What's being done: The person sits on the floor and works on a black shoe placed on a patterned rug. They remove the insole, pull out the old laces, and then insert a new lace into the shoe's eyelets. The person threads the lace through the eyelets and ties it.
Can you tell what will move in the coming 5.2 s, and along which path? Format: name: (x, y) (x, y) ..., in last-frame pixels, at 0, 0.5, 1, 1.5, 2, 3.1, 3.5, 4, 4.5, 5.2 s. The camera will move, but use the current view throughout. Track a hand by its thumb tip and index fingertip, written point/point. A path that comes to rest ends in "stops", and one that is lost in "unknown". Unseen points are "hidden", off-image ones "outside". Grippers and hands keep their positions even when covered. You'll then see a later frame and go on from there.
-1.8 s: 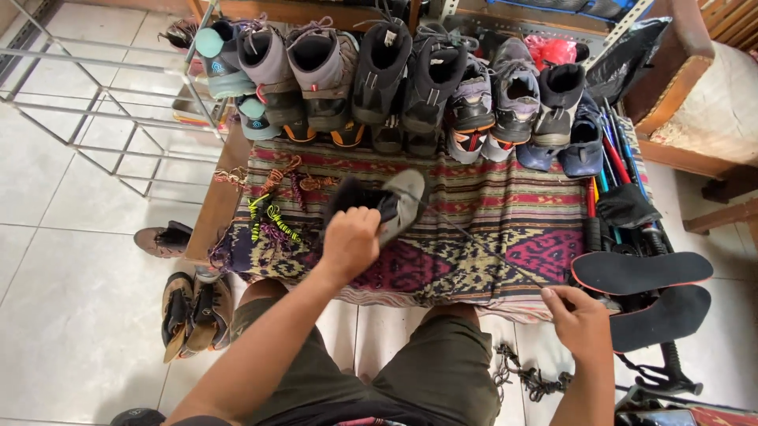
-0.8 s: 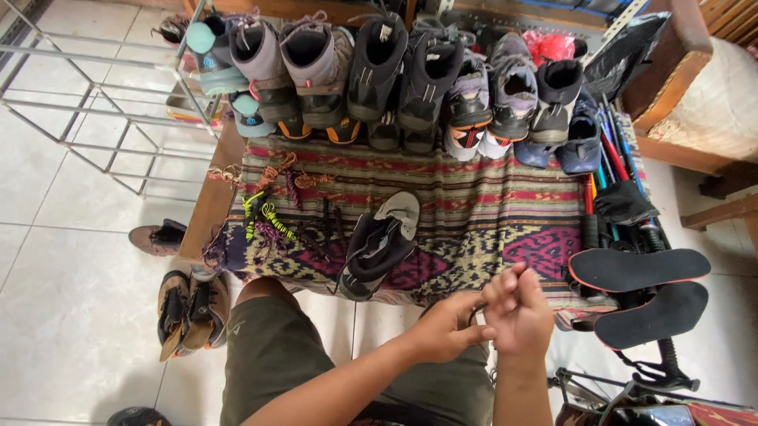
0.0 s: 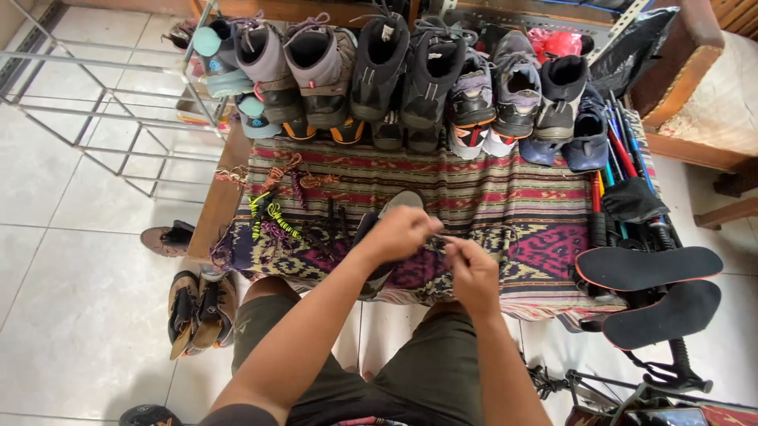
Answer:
black shoelace: (441, 238) (413, 228) (408, 224) (410, 231) (412, 232) (396, 225) (366, 277) (351, 280) (360, 279) (386, 252)
left hand: (430, 226)/(426, 239) (401, 228)/(403, 219) (403, 229)/(403, 222) (397, 233)/(402, 234) (397, 235)/(394, 241) (297, 323)/(297, 317) (341, 285)/(343, 274) (348, 265)/(351, 265) (360, 288)/(365, 273) (396, 262)/(391, 221)
right hand: (448, 248)/(443, 240) (422, 227)/(422, 226) (414, 235)/(415, 228) (419, 245)/(421, 234) (419, 244)/(412, 227) (423, 239)/(412, 219) (394, 258)/(392, 253) (350, 291)/(357, 308) (341, 326)/(337, 319) (385, 243)/(383, 240)

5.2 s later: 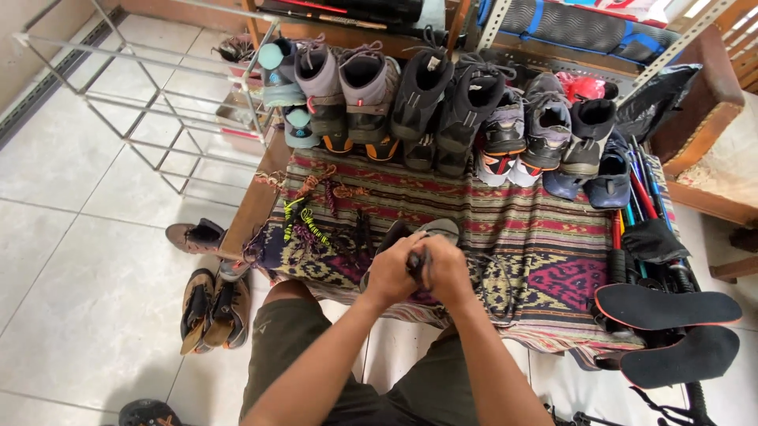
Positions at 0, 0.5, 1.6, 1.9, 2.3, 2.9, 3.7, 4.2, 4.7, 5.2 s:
black shoelace: (417, 263) (399, 290) (402, 304) (412, 279) (413, 272) (432, 244) (444, 249) (458, 250) (458, 256) (496, 265)
left hand: (425, 274)/(424, 234) (422, 259)/(423, 253) (417, 264)/(421, 261) (428, 254)/(422, 262) (429, 244)/(427, 254) (439, 246)/(440, 241) (460, 246)/(469, 237) (414, 196)/(421, 172) (382, 184)/(356, 175) (486, 248)/(476, 272)
right hand: (417, 254)/(416, 251) (400, 289)/(387, 283) (401, 290)/(398, 284) (427, 264)/(422, 245) (430, 255)/(426, 251) (454, 247)/(452, 231) (441, 257)/(443, 254) (491, 251)/(485, 254) (567, 279)/(572, 269) (544, 285)/(544, 269)

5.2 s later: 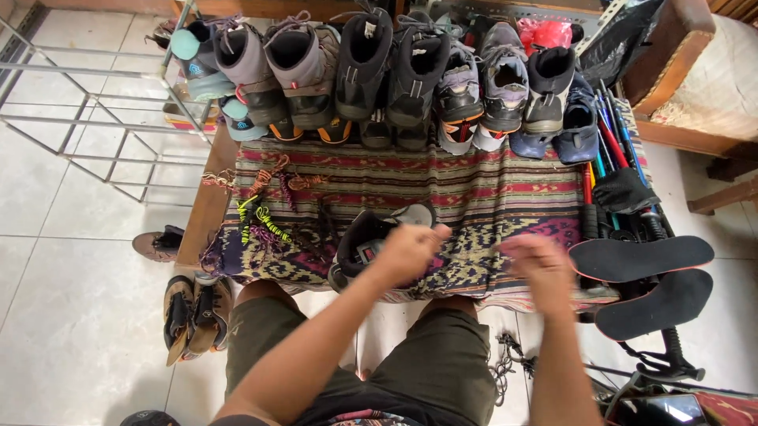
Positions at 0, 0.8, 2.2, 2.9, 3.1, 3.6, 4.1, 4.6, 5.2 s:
black and grey hiking shoe: (378, 243) (378, 243) (378, 246) (378, 254) (374, 262) (376, 270) (387, 264) stops
black shoelace: (462, 243) (436, 248) (406, 236) (413, 236) (400, 225) (407, 247) (444, 222) (414, 253) (449, 247)
left hand: (446, 229)/(440, 253) (442, 284)/(436, 284) (393, 210)/(399, 217) (399, 232)/(394, 236) (402, 236)/(398, 241) (420, 252)/(411, 258) (413, 247)/(408, 251) (419, 284)/(411, 253) (419, 271)/(408, 230)
right hand: (514, 256)/(513, 239) (449, 240)/(445, 235) (408, 239)/(401, 228) (428, 171)/(422, 180) (394, 224)/(400, 240) (404, 230)/(404, 239) (513, 140)/(487, 157) (414, 217)/(415, 234) (490, 243)/(495, 220)

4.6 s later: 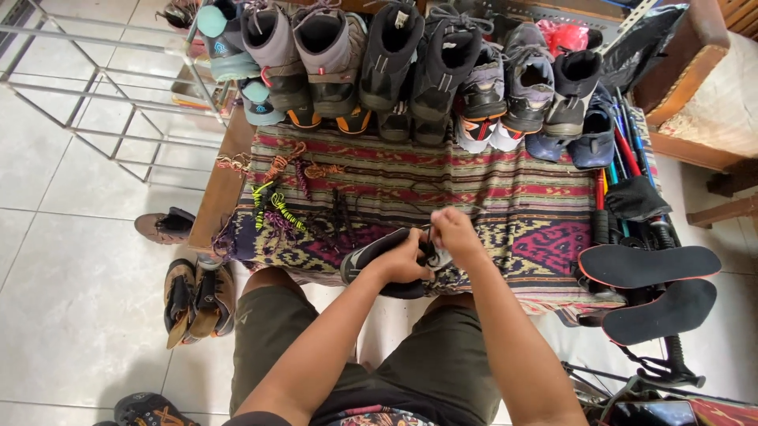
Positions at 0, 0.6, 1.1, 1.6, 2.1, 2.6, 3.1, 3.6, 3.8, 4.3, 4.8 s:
black and grey hiking shoe: (397, 259) (402, 253) (402, 254) (403, 251) (403, 251) (401, 253) (401, 255) (400, 256) (400, 251) (400, 250) (400, 243)
black shoelace: (430, 246) (459, 243) (426, 236) (474, 217) (438, 215) (429, 226) (419, 229) (415, 226) (411, 222) stops
left hand: (433, 277)/(424, 246) (437, 264)/(425, 223) (396, 230)/(410, 223) (420, 194)/(423, 197) (428, 209)/(422, 217) (412, 221)/(414, 220) (408, 229)/(402, 234) (406, 226)/(404, 233) (397, 222)/(395, 228) (399, 226)/(395, 224) (398, 211)/(398, 213)
right hand: (431, 211)/(432, 227) (501, 241)/(508, 218) (423, 242)/(427, 236) (553, 183)/(550, 179) (448, 218)/(444, 214) (434, 225)/(432, 223) (421, 226)/(425, 229) (418, 230)/(420, 232) (416, 223)/(416, 214) (412, 230)/(412, 225) (405, 231)/(409, 231)

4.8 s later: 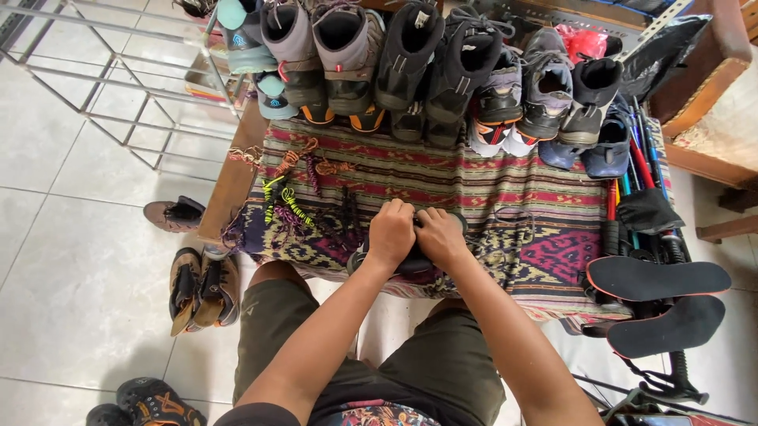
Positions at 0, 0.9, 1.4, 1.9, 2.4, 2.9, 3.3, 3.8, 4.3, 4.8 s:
black shoelace: (417, 222) (497, 223) (435, 235) (497, 249) (492, 231) (526, 262) (474, 274) (439, 247) (446, 261) (431, 250)
left hand: (409, 212)/(410, 215) (427, 238)/(427, 235) (431, 238)/(427, 233) (406, 223)/(413, 209) (429, 234)/(436, 233) (416, 236)/(426, 221) (416, 243)/(436, 242) (433, 249)/(430, 256) (415, 252)/(427, 240) (419, 250)/(432, 235)
right hand: (414, 233)/(419, 233) (636, 211)/(638, 208) (435, 236)/(439, 238) (572, 252)/(568, 267) (559, 222)/(549, 234) (694, 317)/(675, 316) (549, 323)/(541, 322) (448, 255)/(441, 251) (498, 266)/(497, 270) (432, 254)/(428, 259)

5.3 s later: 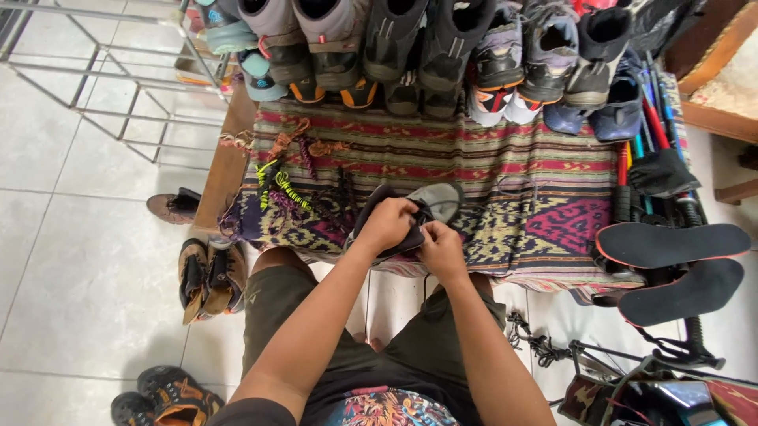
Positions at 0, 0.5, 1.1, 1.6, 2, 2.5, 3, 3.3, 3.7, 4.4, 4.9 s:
black and grey hiking shoe: (405, 219) (399, 228) (403, 230) (405, 228) (403, 233) (403, 233) (404, 231) (403, 234) (403, 234) (404, 228) (397, 243)
black shoelace: (424, 225) (420, 229) (436, 218) (422, 214) (435, 217) (481, 213) (457, 207) (472, 197) (491, 216) (496, 220) (412, 217)
left hand: (408, 214)/(417, 211) (410, 209)/(409, 215) (421, 215)/(420, 216) (421, 194)/(420, 197) (430, 209)/(425, 211) (422, 219)/(430, 218) (441, 224)/(439, 216) (433, 193)/(436, 193) (498, 232)/(502, 209) (390, 210)/(390, 201) (391, 227)/(396, 231)
right hand: (423, 232)/(416, 235) (421, 236)/(420, 234) (519, 153)/(499, 156) (410, 227)/(416, 222) (448, 171)/(445, 190) (547, 214)/(542, 226) (466, 208)/(476, 216) (515, 205)/(509, 201) (497, 217)/(493, 211) (608, 217)/(619, 215) (419, 210)/(416, 209)

